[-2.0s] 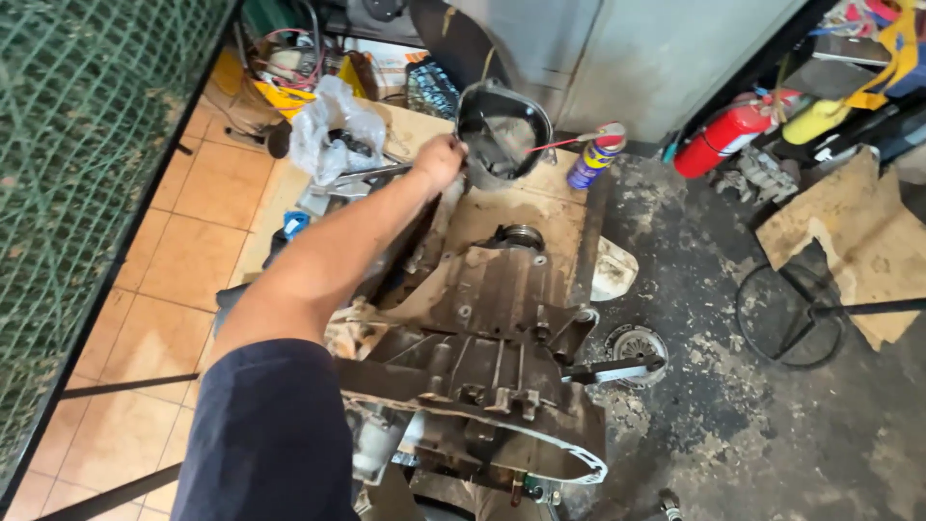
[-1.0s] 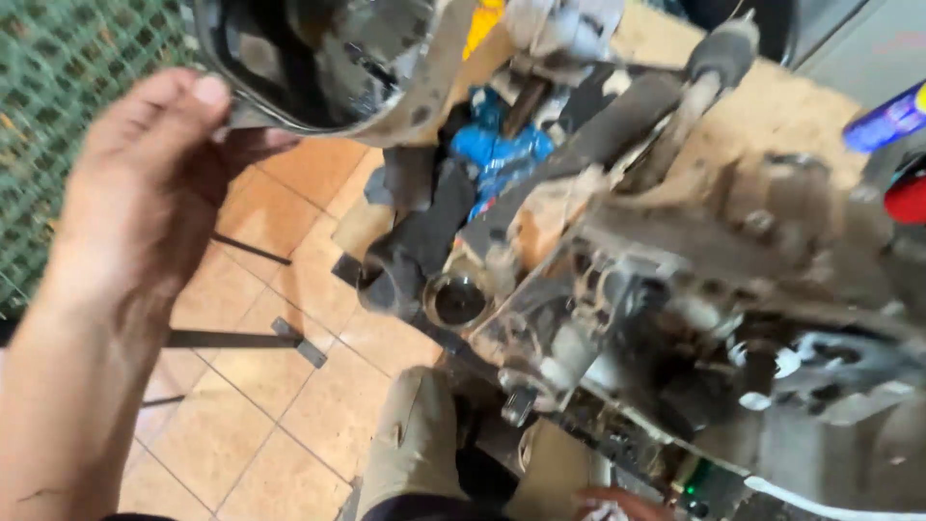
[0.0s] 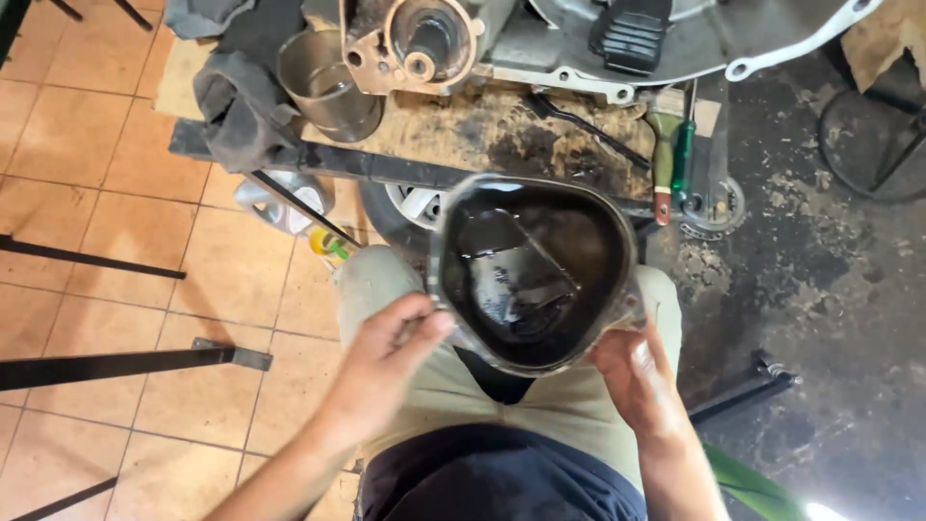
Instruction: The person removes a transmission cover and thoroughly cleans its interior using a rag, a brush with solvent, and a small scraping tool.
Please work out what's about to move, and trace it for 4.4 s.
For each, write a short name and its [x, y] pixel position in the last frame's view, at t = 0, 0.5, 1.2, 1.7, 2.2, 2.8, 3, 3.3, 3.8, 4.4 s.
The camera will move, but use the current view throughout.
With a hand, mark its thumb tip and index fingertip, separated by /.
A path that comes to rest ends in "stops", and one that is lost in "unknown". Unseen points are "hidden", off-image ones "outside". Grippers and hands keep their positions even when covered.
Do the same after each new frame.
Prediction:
metal transmission cover: [532, 272] [622, 294] [573, 256] [581, 247] [537, 290] [577, 295] [599, 311] [645, 318] [677, 351] [692, 329]
dark gray rag: [243, 109] [243, 109] [243, 109] [229, 100] outside [805, 256] [857, 483] [827, 508] [741, 366] [743, 336]
left hand: [448, 320]/[452, 336] [529, 340]/[522, 260] [523, 326]/[524, 294] [512, 328]/[519, 285] [510, 324]/[519, 292] [525, 337]/[517, 290] [548, 350]/[530, 297] [586, 375]/[572, 291] [657, 383]/[619, 283] [658, 384]/[628, 265]
right hand: [636, 342]/[606, 287] [670, 351]/[683, 289] [355, 350]/[338, 298] [220, 54]/[212, 51] outside [668, 151]/[668, 142] [754, 294]/[756, 283] [822, 471]/[829, 457] [744, 382]/[745, 358] [650, 331]/[641, 300]

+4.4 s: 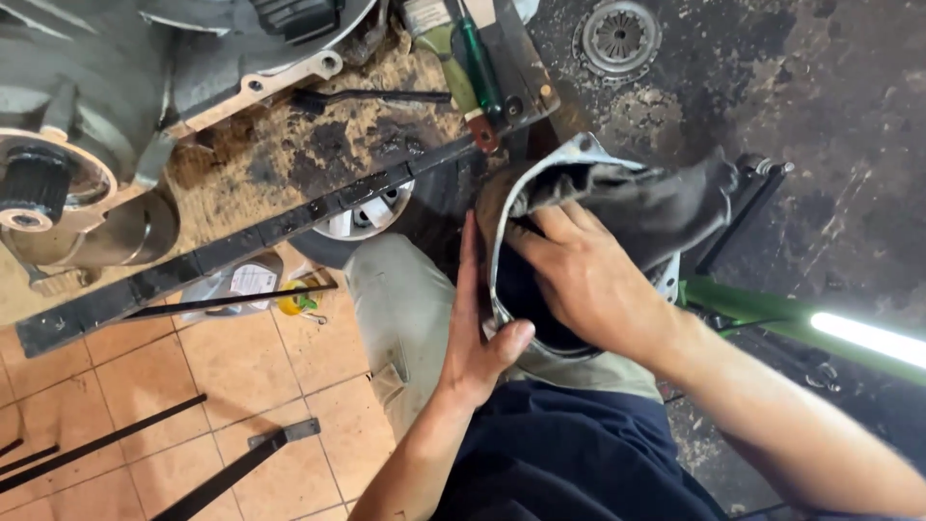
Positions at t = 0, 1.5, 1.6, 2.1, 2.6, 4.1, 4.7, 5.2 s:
metal transmission cover: [557, 246] [520, 244] [516, 245] [478, 209] [486, 219] [487, 208] [481, 202] [481, 215]
dark gray rag: [629, 210] [537, 202] [533, 202] [482, 174] [494, 174] [443, 187] [441, 182] [435, 196]
left hand: [538, 330]/[473, 212] [469, 310]/[432, 223] [460, 316]/[416, 222] [409, 278]/[391, 208] [409, 282]/[398, 200] [383, 281]/[381, 205] [381, 277]/[377, 198] [389, 277]/[382, 193]
right hand: [534, 261]/[509, 236] [508, 282]/[491, 280] [499, 288]/[478, 283] [455, 257]/[410, 235] [455, 256]/[433, 199] [436, 267]/[392, 230] [439, 283]/[393, 246] [447, 229]/[441, 204]

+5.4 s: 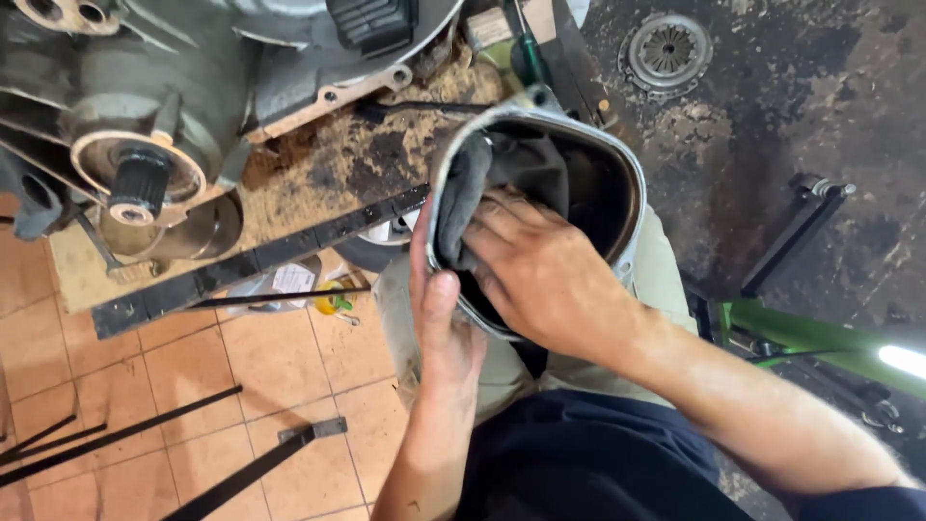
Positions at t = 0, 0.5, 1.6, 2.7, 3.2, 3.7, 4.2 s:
metal transmission cover: [538, 210] [553, 208] [542, 232] [562, 249] [580, 247] [583, 243] [546, 229]
dark gray rag: [499, 181] [497, 207] [532, 228] [521, 249] [540, 277] [548, 265] [471, 266]
left hand: [444, 270]/[433, 192] [456, 266]/[452, 204] [452, 259]/[493, 231] [494, 299]/[487, 256] [488, 317]/[455, 233] [491, 305]/[474, 228] [419, 312]/[440, 213]
right hand: [475, 271]/[456, 227] [490, 295]/[499, 287] [529, 257]/[576, 249] [547, 230]/[528, 193] [536, 229]/[513, 196] [556, 215]/[542, 186] [488, 304]/[486, 289]

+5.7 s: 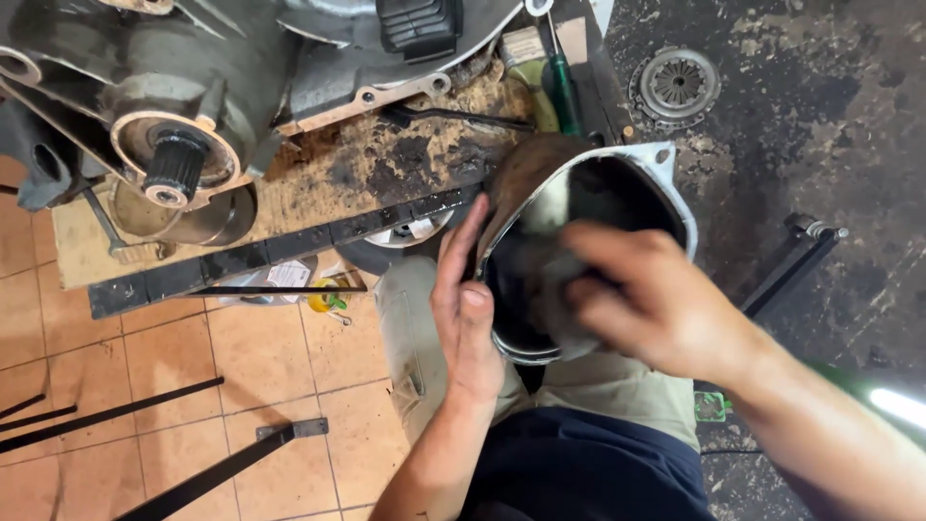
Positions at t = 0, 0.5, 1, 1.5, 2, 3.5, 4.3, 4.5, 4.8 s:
metal transmission cover: [579, 232] [558, 228] [554, 233] [580, 238] [569, 227] [525, 237] [526, 230] [522, 224] [508, 224]
dark gray rag: [557, 289] [554, 209] [555, 222] [555, 253] [539, 254] [508, 202] [526, 232] [523, 235] [512, 235]
left hand: [469, 294]/[482, 203] [447, 304]/[460, 209] [453, 293]/[458, 216] [481, 285]/[478, 220] [447, 257]/[476, 217] [409, 277]/[432, 227] [417, 273]/[435, 236] [416, 275]/[432, 233] [416, 285]/[423, 232]
right hand: [582, 292]/[570, 287] [561, 277]/[567, 266] [539, 328]/[548, 312] [538, 324]/[533, 328] [526, 330]/[523, 308] [519, 257]/[491, 231] [512, 313]/[512, 312] [494, 314]/[490, 307] [466, 319]/[472, 306]

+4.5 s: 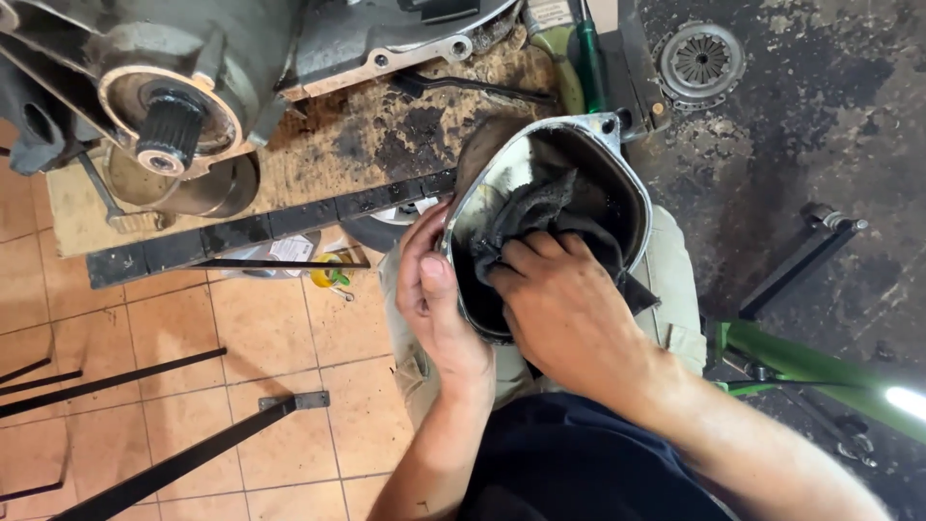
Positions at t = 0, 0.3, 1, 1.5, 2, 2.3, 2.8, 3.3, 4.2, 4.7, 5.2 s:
metal transmission cover: [547, 214] [533, 214] [531, 205] [528, 190] [570, 209] [538, 201] [510, 217] [539, 209] [525, 204] [533, 201] [489, 214]
dark gray rag: [543, 224] [532, 224] [531, 214] [532, 187] [517, 271] [557, 258] [751, 230] [706, 214] [604, 199] [524, 236] [513, 180]
left hand: [433, 265]/[449, 219] [434, 277]/[440, 218] [428, 278]/[431, 218] [400, 245]/[420, 194] [468, 254]/[468, 212] [435, 255]/[443, 211] [383, 264]/[401, 211] [468, 325]/[425, 202] [489, 335]/[434, 234] [460, 296]/[425, 209] [413, 242]/[412, 238]
right hand: [509, 305]/[505, 298] [480, 310]/[486, 296] [489, 298]/[482, 286] [524, 284]/[530, 269] [512, 274]/[484, 253] [588, 234]/[568, 191] [869, 216]/[810, 148] [763, 193]/[725, 159] [517, 301]/[529, 299] [519, 342]/[496, 316] [558, 225]/[551, 229]

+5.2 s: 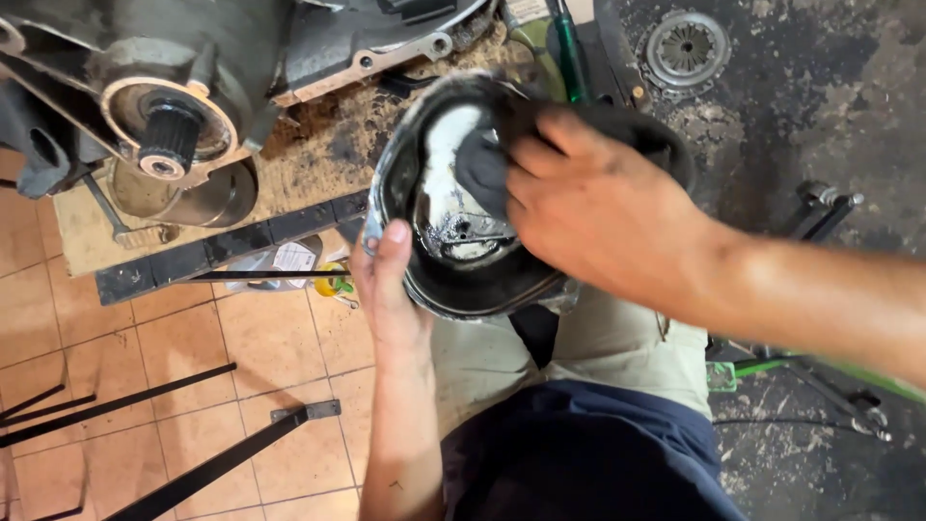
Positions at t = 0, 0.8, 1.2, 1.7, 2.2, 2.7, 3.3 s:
metal transmission cover: [477, 200] [506, 202] [439, 245] [360, 365] [317, 391] [309, 395] [379, 353]
dark gray rag: [499, 166] [481, 263] [547, 252] [108, 230] outside [132, 141] outside
left hand: [406, 231]/[405, 230] [435, 242]/[419, 193] [385, 279]/[377, 231] [290, 389]/[293, 344] [252, 425]/[265, 383] [242, 434]/[256, 398] [298, 385]/[326, 352]
right hand: [545, 205]/[539, 210] [490, 299]/[467, 290] [565, 228]/[545, 198] outside outside [46, 120]/[15, 82] [413, 338]/[406, 317]

